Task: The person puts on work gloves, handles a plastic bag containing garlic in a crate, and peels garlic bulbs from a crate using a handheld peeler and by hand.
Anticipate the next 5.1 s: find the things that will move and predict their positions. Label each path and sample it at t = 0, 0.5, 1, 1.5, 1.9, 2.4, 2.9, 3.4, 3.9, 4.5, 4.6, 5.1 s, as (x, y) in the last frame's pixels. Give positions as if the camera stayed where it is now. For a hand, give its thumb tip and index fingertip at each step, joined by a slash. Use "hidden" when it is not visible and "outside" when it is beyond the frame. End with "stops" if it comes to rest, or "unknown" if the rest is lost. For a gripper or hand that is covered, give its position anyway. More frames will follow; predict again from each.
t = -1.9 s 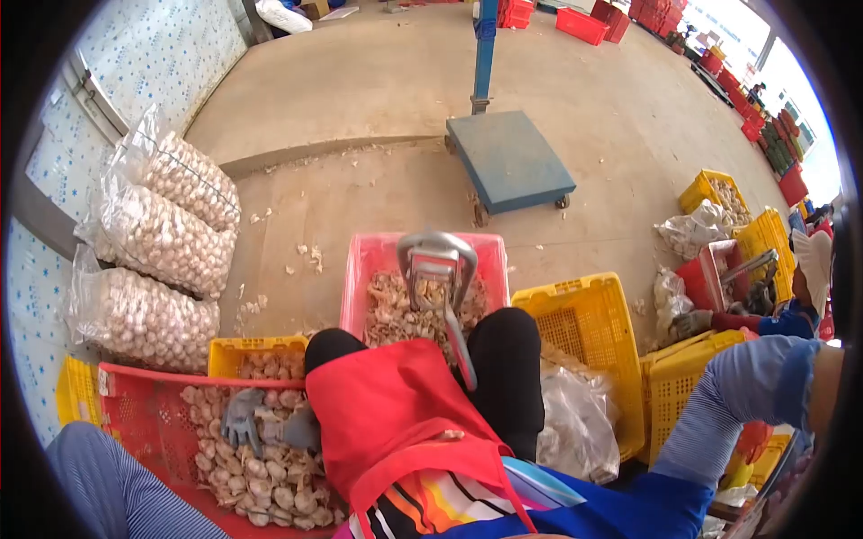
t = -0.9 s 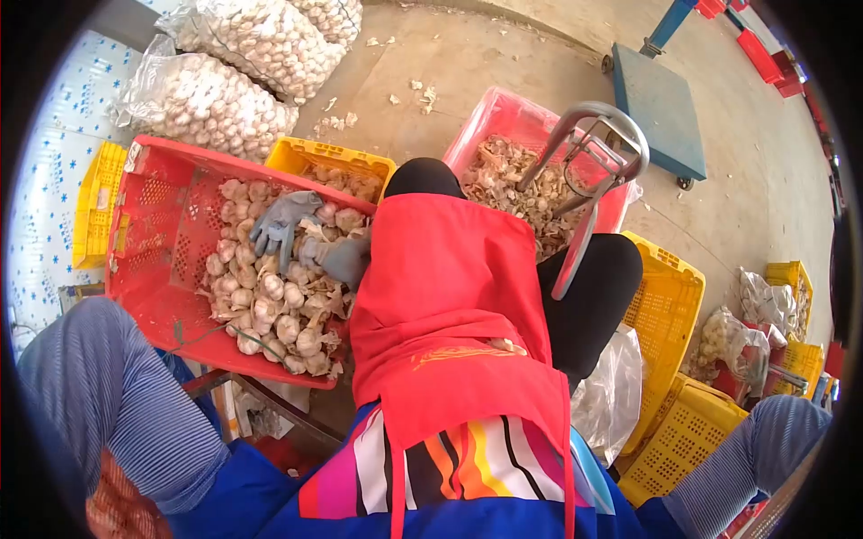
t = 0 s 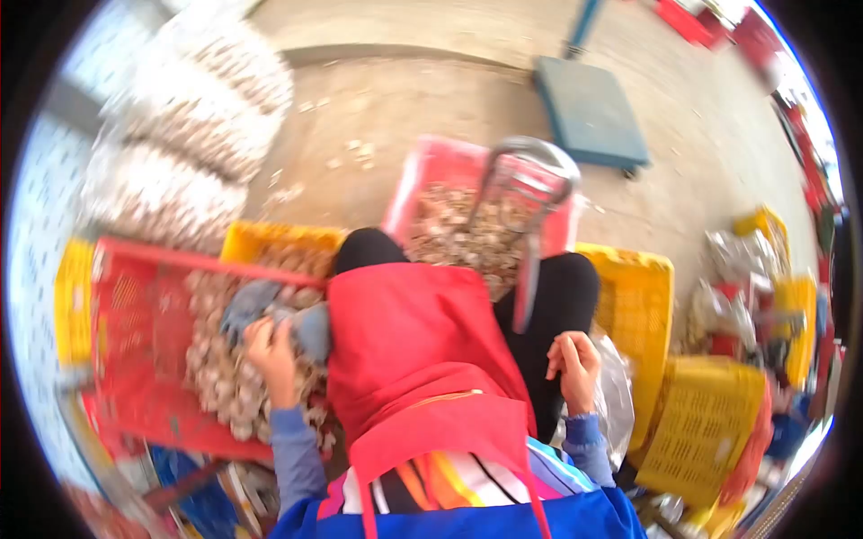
grey work glove: (305, 330) (395, 261) (482, 288) (475, 278) (460, 316) (459, 286) (463, 288) (454, 291) (456, 293) hidden hidden hidden
left hand: (283, 322)/(273, 319) (328, 250)/(331, 245) (446, 285)/(440, 273) (446, 301)/(451, 284) (448, 372)/(457, 346) (449, 307)/(455, 288) (419, 299)/(438, 276) (463, 260)/(482, 258) (463, 244)/(488, 248) (426, 239)/(481, 236) (440, 248)/(496, 251) (416, 261)/(451, 252)
right hand: (566, 337)/(557, 340) (572, 354)/(563, 353) (626, 386)/(622, 392) (552, 343)/(537, 353) (458, 347)/(463, 345) (449, 358)/(461, 352) (451, 371)/(459, 369) (445, 376)/(455, 370) (435, 380)/(444, 373) (475, 334)/(469, 351) (483, 316)/(475, 335) (458, 357)/(470, 356)

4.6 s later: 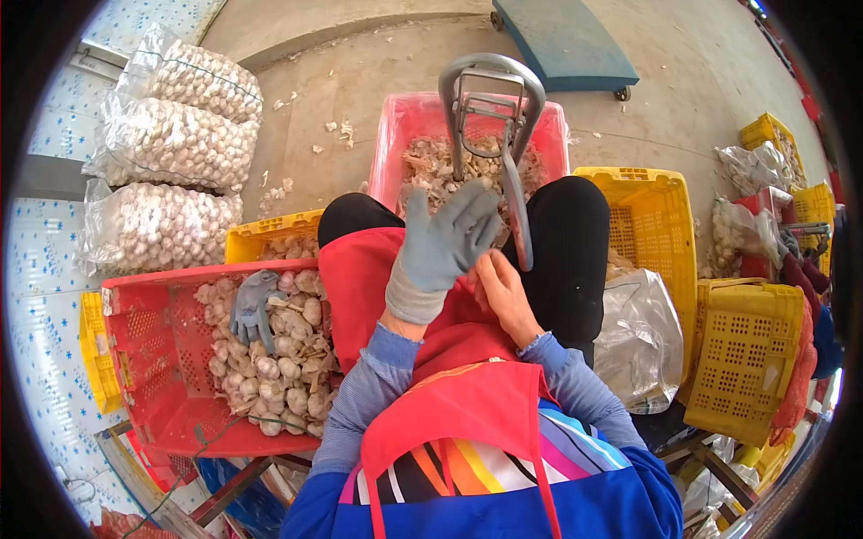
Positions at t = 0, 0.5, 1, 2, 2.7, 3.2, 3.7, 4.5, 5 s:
grey work glove: (254, 305) (254, 305) (254, 305) (254, 305) (254, 305) (242, 313) (272, 304) (511, 240) (455, 253)
left hand: (412, 193)/(473, 184) (393, 214)/(430, 197) (411, 195)/(446, 184) (482, 245)/(476, 244) (511, 274)/(488, 235) (257, 279)/(252, 287) (226, 311)/(243, 312) (483, 217)/(466, 222) (470, 213)/(457, 233)
right hand: (477, 257)/(473, 279) (456, 306)/(470, 303) (437, 314)/(444, 303) (458, 302)/(477, 297) (440, 341)/(458, 351) (467, 311)/(473, 330) (481, 299)/(489, 319) (521, 209)/(514, 212) (507, 273)/(488, 254)

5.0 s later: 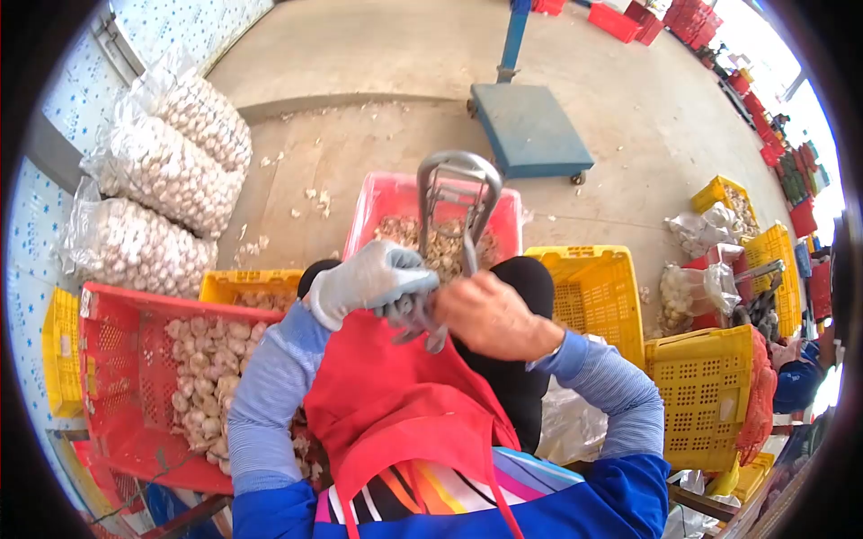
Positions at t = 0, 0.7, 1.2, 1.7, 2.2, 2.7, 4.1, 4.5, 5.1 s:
grey work glove: (418, 317) (423, 301) (418, 298) (429, 313) (448, 333) (465, 333) (526, 324) (536, 324) hidden
left hand: (435, 279)/(424, 295) (406, 290)/(396, 297) (437, 349)/(420, 356) (475, 389)/(458, 388) (484, 396)/(471, 392) (489, 405)/(480, 404) (528, 417)/(510, 411) (536, 421)/(515, 413) (584, 431)/(586, 427)
right hand: (462, 331)/(447, 315) (436, 305)/(423, 306) (438, 318)/(424, 308) (454, 315)/(436, 300) (422, 335)/(408, 317) (465, 328)/(454, 320) (568, 288)/(519, 264) (592, 285)/(547, 260) (672, 372)/(655, 376)

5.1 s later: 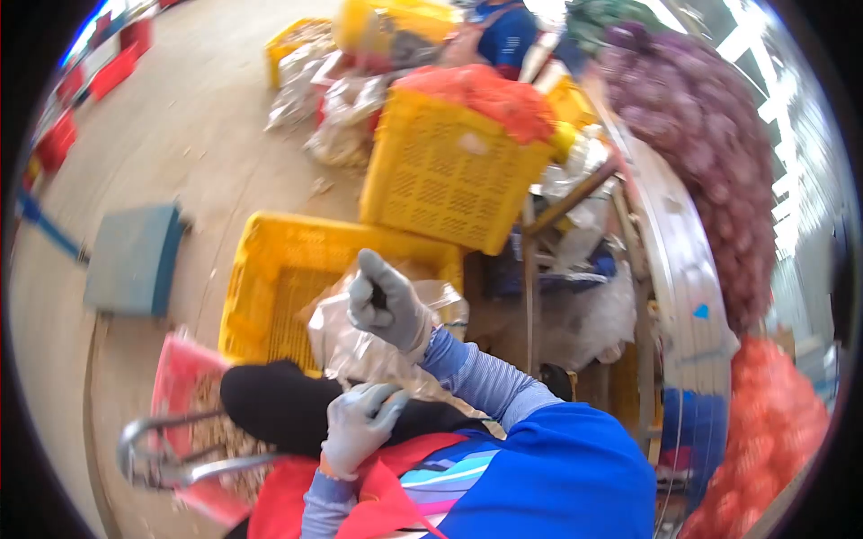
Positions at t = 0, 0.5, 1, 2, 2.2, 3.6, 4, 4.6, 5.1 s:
clear plastic bag of garlic: (371, 340) (371, 340) (371, 340) (370, 318) (352, 314) (379, 286) (364, 309) (349, 295) (368, 314)
left hand: (404, 401)/(400, 395) (339, 297)/(320, 273) (350, 297)/(307, 275) (305, 261)/(308, 256) (289, 256)/(288, 251) (345, 305)/(332, 268) (330, 280)/(318, 263) (329, 261)/(331, 232) (339, 277)/(339, 280)
right hand: (371, 258)/(362, 296) (775, 146)/(774, 116) (488, 273)/(497, 264) (426, 349)/(422, 352) (405, 357)/(400, 359) (440, 252)/(423, 251) (396, 299)/(379, 305) (514, 303)/(513, 295) (556, 301)/(558, 296)

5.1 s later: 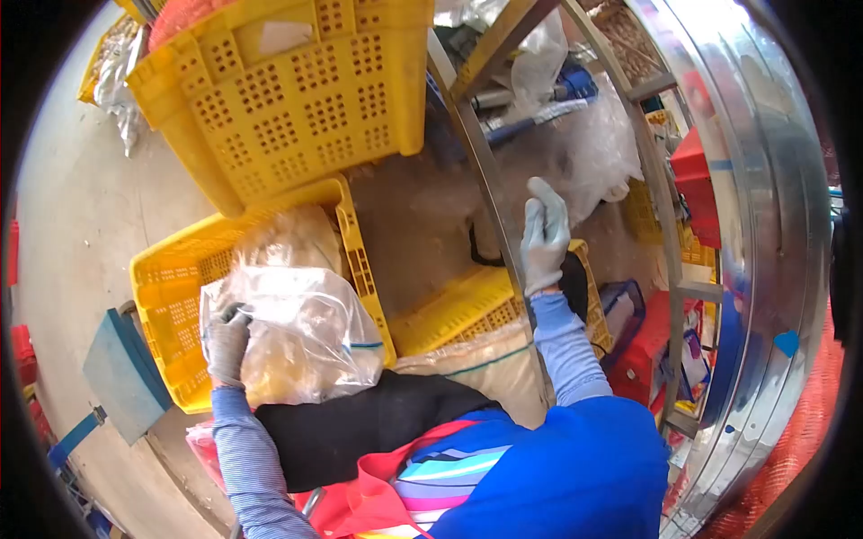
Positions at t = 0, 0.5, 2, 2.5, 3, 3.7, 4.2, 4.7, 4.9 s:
clear plastic bag of garlic: (299, 327) (294, 307) (277, 296) (279, 278) (266, 303) (258, 336) (260, 342) (265, 319) (228, 342)
left hand: (245, 312)/(250, 309) (247, 314)/(254, 313) (259, 313)/(220, 258) (181, 317)/(161, 313) (262, 313)/(253, 297) (239, 355)/(226, 335) (255, 345)/(216, 337) (191, 372)/(175, 368) (236, 361)/(186, 344)
right hand: (532, 202)/(533, 188) (272, 348)/(262, 332) (284, 237)/(275, 238) (317, 203)/(301, 210) (309, 286)/(294, 279) (243, 333)/(215, 334) (226, 323)/(222, 312) (236, 287)/(234, 277) (209, 294)/(210, 296)

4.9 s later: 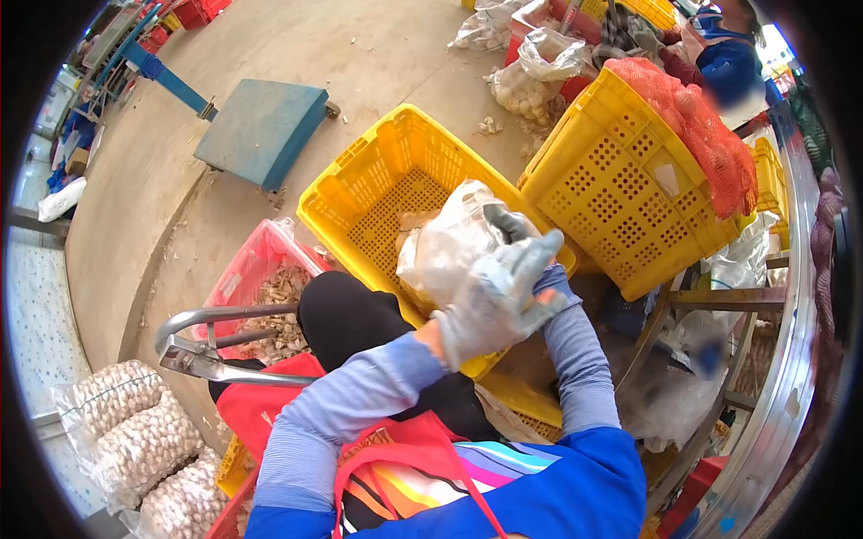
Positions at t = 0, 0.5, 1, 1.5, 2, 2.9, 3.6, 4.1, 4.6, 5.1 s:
clear plastic bag of garlic: (452, 245) (488, 254) (508, 236) (483, 243) (457, 252) (463, 244) (478, 248) (448, 251) (454, 260) (414, 278)
left hand: (535, 280)/(534, 234) (467, 256)/(463, 201) (457, 206)/(464, 205) (436, 184)/(458, 180) (445, 185)/(418, 148) (451, 195)/(442, 207) (453, 196)/(431, 202) (466, 258)/(473, 250) (456, 294)/(458, 286) (452, 363)/(452, 341)
right hand: (495, 215)/(480, 212) (510, 203)/(501, 215) (478, 244)/(474, 226) (492, 245)/(507, 211) (473, 216)/(479, 207) (463, 225)/(455, 224) (303, 344)/(261, 306) (493, 231)/(483, 232) (452, 276)/(445, 264) (470, 262)/(465, 264)

